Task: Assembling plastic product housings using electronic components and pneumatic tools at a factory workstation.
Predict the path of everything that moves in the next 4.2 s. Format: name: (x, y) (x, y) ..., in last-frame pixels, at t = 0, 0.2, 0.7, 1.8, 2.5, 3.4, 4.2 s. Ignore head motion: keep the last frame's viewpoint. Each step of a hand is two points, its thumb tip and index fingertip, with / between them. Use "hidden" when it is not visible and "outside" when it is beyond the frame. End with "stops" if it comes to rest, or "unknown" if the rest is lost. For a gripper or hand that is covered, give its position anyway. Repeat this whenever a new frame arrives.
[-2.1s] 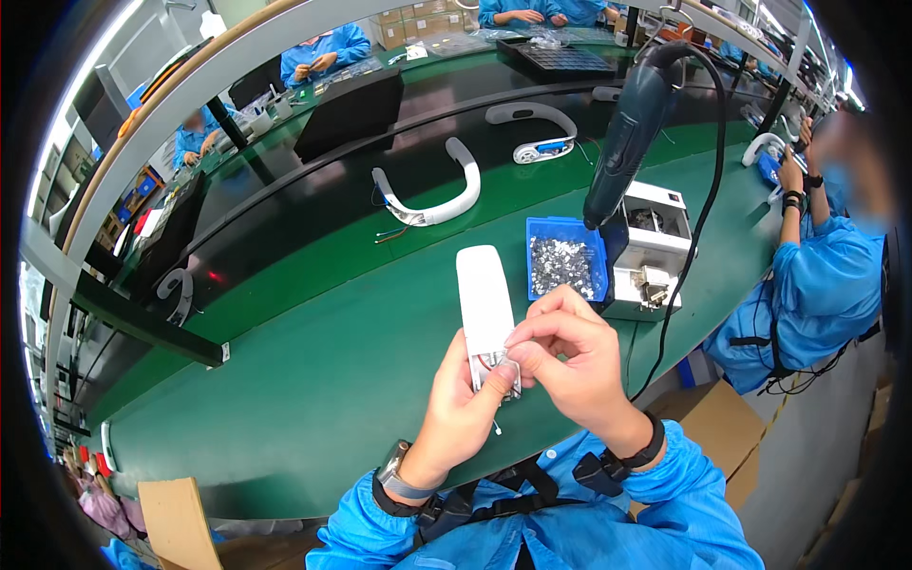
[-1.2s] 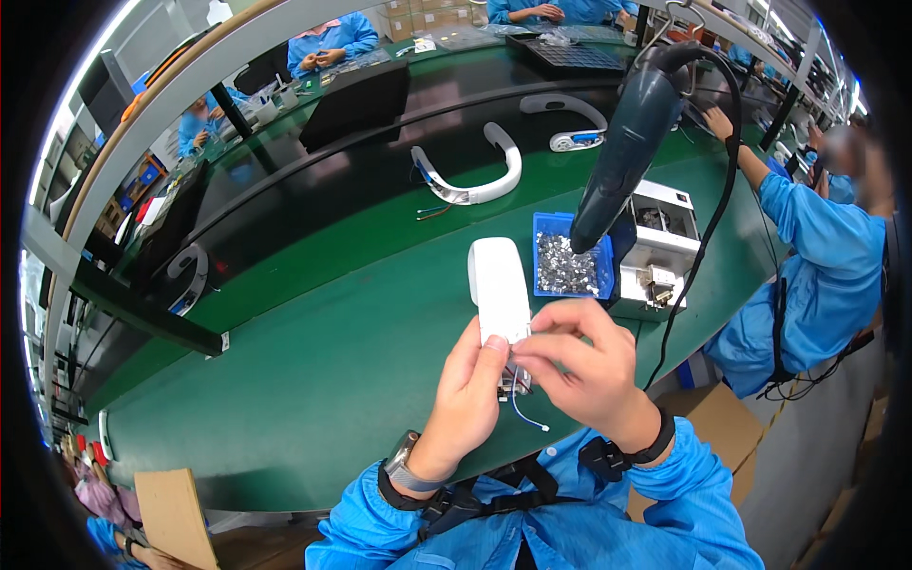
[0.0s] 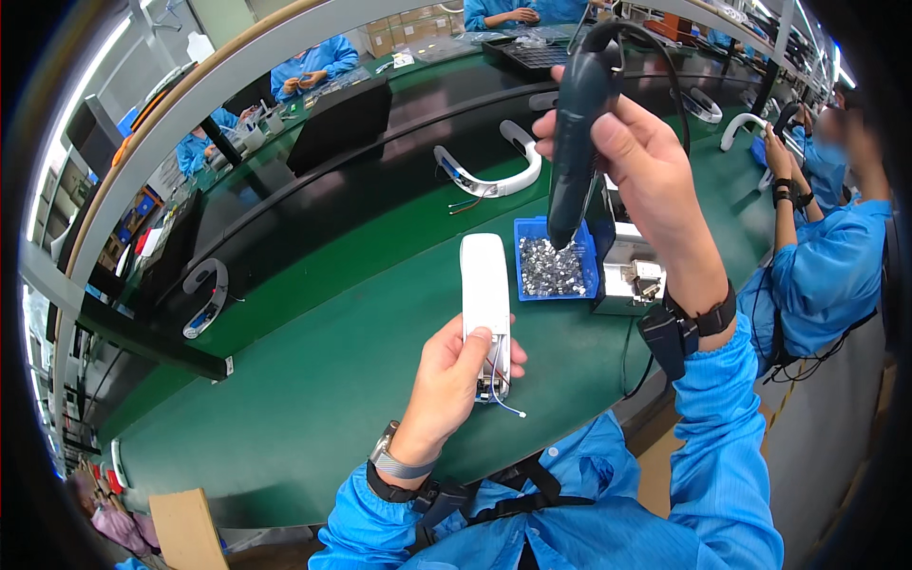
white U-shaped plastic housing: (484, 292) (491, 291) (495, 289) (519, 287) (504, 292) (520, 287) (516, 290)
dark corded electric screwdriver: (579, 140) (665, 175) (714, 239) (683, 196) (624, 221) (739, 199) (721, 244)
left hand: (482, 323)/(508, 320) (490, 325)/(515, 323) (498, 325)/(523, 324) (525, 319)/(548, 322) (522, 323)/(544, 325) (538, 329)/(553, 320) (549, 358)/(549, 341)
right hand: (606, 115)/(565, 88) (637, 143)/(626, 116) (686, 227)/(697, 206) (790, 153)/(558, 136) (662, 229)/(522, 173) (812, 203)/(696, 152) (761, 264)/(693, 217)

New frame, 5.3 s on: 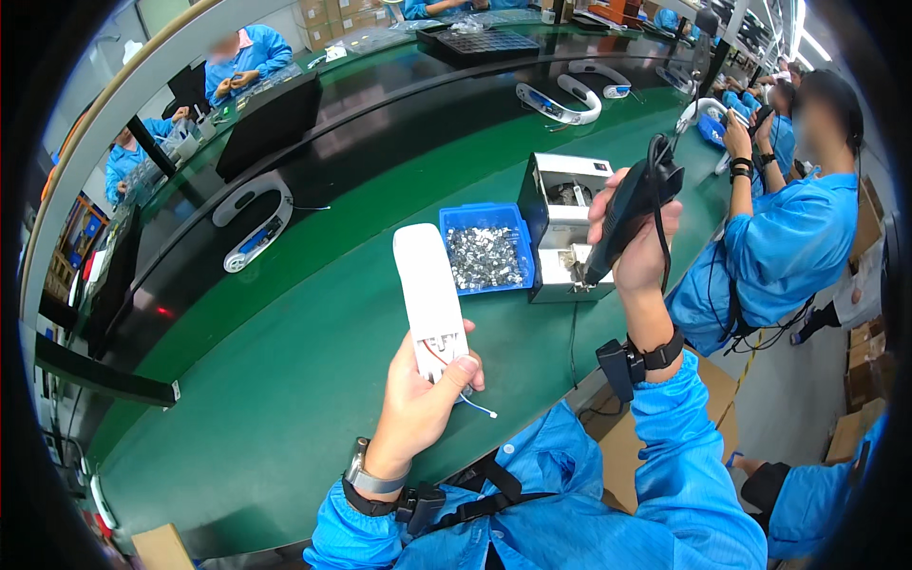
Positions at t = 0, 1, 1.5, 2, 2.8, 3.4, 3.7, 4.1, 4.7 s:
white U-shaped plastic housing: (428, 285) (406, 304) (403, 309) (402, 298) (245, 269) (274, 241) stops
white U-shaped plastic housing: (278, 217) (278, 217) (278, 217) (278, 217) (278, 217) (389, 118) (428, 97) (424, 93) (141, 170)
dark corded electric screwdriver: (631, 211) (636, 224) (641, 237) (604, 208) (549, 160) (422, 173) stops
left hand: (473, 357)/(471, 331) (487, 356)/(480, 328) (489, 361)/(480, 317) (487, 358)/(475, 316) (248, 315)/(241, 304) (363, 183)/(358, 171) (410, 128)/(391, 146) (398, 128)/(382, 132) (289, 276)/(317, 263)

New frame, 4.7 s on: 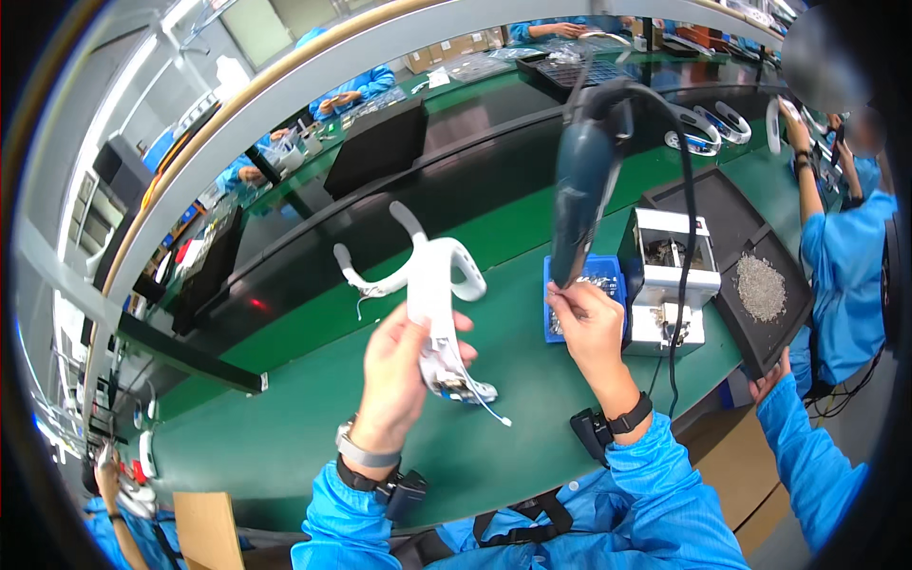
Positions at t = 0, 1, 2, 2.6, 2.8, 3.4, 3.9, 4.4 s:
white U-shaped plastic housing: (432, 299) (402, 401) (440, 384) (515, 339) (513, 333) (466, 361) (441, 364) (438, 361)
dark corded electric screwdriver: (584, 178) (584, 178) (708, 230) (739, 294) (744, 297) (724, 212) (627, 213) (625, 218)
left hand: (421, 307)/(446, 298) (471, 394)/(479, 350) (472, 366)/(491, 336) (493, 357)/(509, 328) (498, 358)/(513, 326) (505, 362)/(524, 337) stops
right hand: (557, 299)/(556, 292) (493, 399)/(489, 391) (674, 224)/(662, 182) (702, 280)/(727, 254) (703, 284)/(727, 261) (845, 242)/(627, 149) (732, 262)/(418, 292) (746, 269)/(404, 262)

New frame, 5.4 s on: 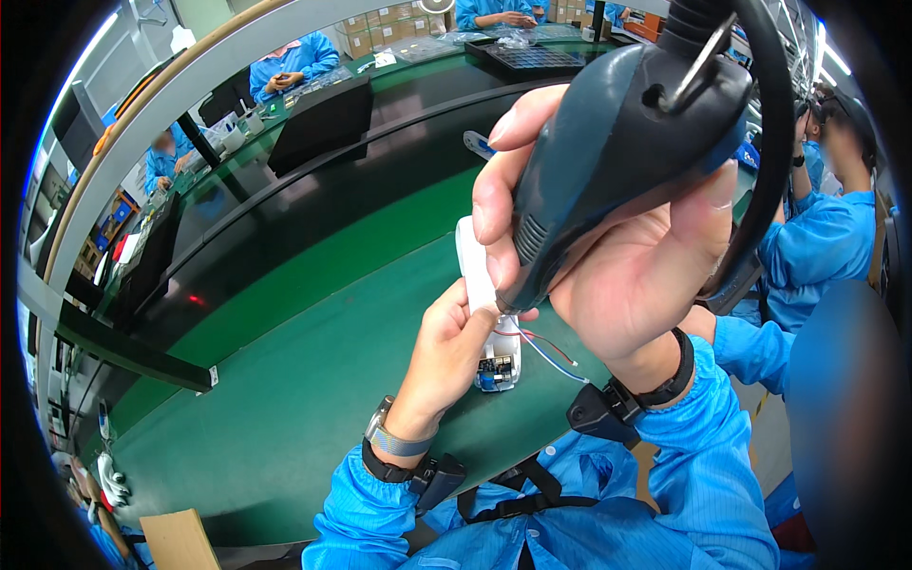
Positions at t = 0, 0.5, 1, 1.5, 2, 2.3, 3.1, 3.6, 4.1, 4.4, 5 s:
white U-shaped plastic housing: (476, 274) (495, 338) (499, 269) (554, 248) (562, 240) (514, 264) (486, 270) (476, 261) (575, 320) (498, 216) (415, 215)
dark corded electric screwdriver: (606, 164) (547, 177) (656, 173) (705, 247) (693, 232) (699, 226) (658, 204) (626, 190) (622, 138) (591, 133) (619, 113)
left hand: (493, 303)/(507, 276) (488, 297)/(508, 275) (495, 305)/(505, 284) (512, 322)/(501, 282) (516, 322)/(502, 279) (517, 323)/(512, 280) (531, 321)/(530, 306) (529, 328)/(526, 299) (486, 320)/(492, 305) (416, 279)/(412, 276) (355, 260)/(352, 239)
right hand: (745, 159)/(491, 150) (700, 166)/(457, 165) (788, 201)/(574, 129) (758, 269)/(686, 216) (746, 237)/(671, 203) (757, 219)/(680, 192) (787, 212)/(617, 138) (763, 220)/(513, 172) (730, 165)/(506, 129) (587, 177)/(575, 124) (455, 324)/(443, 298)

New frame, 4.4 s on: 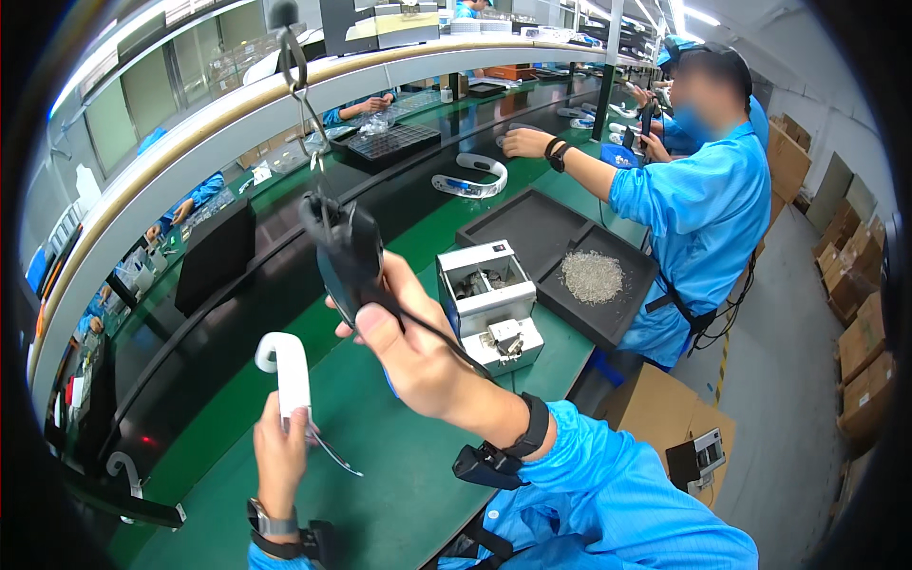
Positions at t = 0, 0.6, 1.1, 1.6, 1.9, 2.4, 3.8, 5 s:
white U-shaped plastic housing: (292, 378) (284, 351) (353, 268) stops
white U-shaped plastic housing: (128, 477) (128, 477) (128, 477) (128, 477) (128, 477) (128, 477) (128, 477) (195, 387)
dark corded electric screwdriver: (353, 271) (417, 236) stops
left hand: (300, 407)/(299, 404) (261, 392)/(252, 373) (302, 404)/(307, 400) (300, 403)/(309, 400) (300, 405)/(310, 402) (301, 405)/(311, 402) (311, 404)/(320, 399) (202, 399)/(196, 403)
right hand: (357, 317)/(354, 256) (343, 438)/(324, 419) (310, 401)/(313, 411) (309, 404)/(304, 404) (308, 402)/(309, 407) (308, 403)/(307, 404) (316, 406)/(313, 404) (314, 408)/(319, 421)

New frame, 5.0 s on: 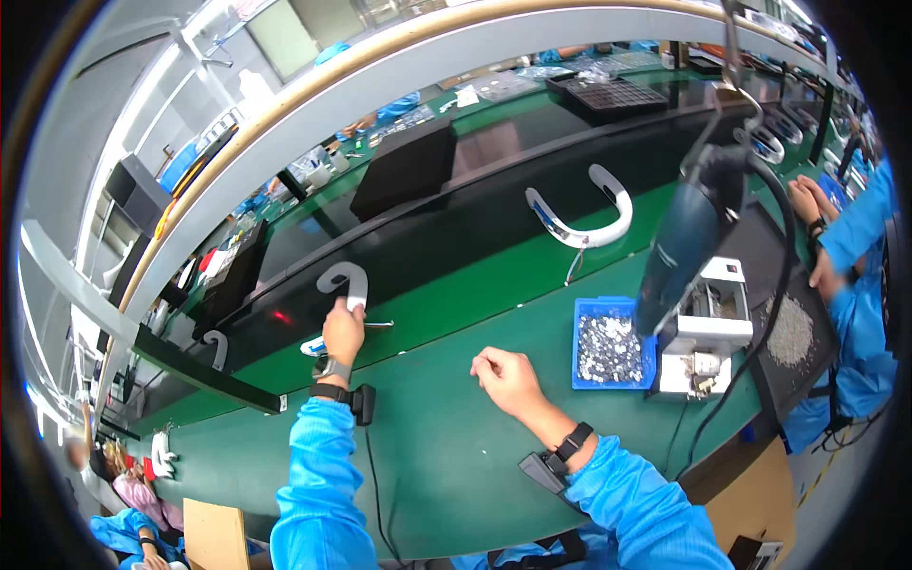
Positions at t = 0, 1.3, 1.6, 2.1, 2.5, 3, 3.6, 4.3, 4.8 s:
white U-shaped plastic housing: (353, 296) (369, 470) (379, 432) (391, 422) (409, 417) (410, 429) (410, 425) (479, 545) (646, 537)
dark corded electric screwdriver: (691, 235) (691, 235) (691, 235) (691, 235) (691, 235) (691, 235) (691, 235) (634, 245) (764, 324)
left hand: (357, 305)/(348, 307) (523, 416)/(528, 373) (518, 408)/(531, 372) (519, 414)/(533, 377) (523, 416)/(536, 379) (522, 418)/(531, 377) (502, 401)/(532, 379) (501, 403)/(531, 402) (523, 404)/(554, 400)
right hand: (479, 358)/(478, 372) (593, 351)/(598, 348) (599, 347)/(597, 341) (611, 345)/(609, 338) (606, 356)/(607, 352) (529, 403)/(527, 400) (529, 417)/(523, 410) (665, 292)/(637, 212) (737, 329)/(762, 289)

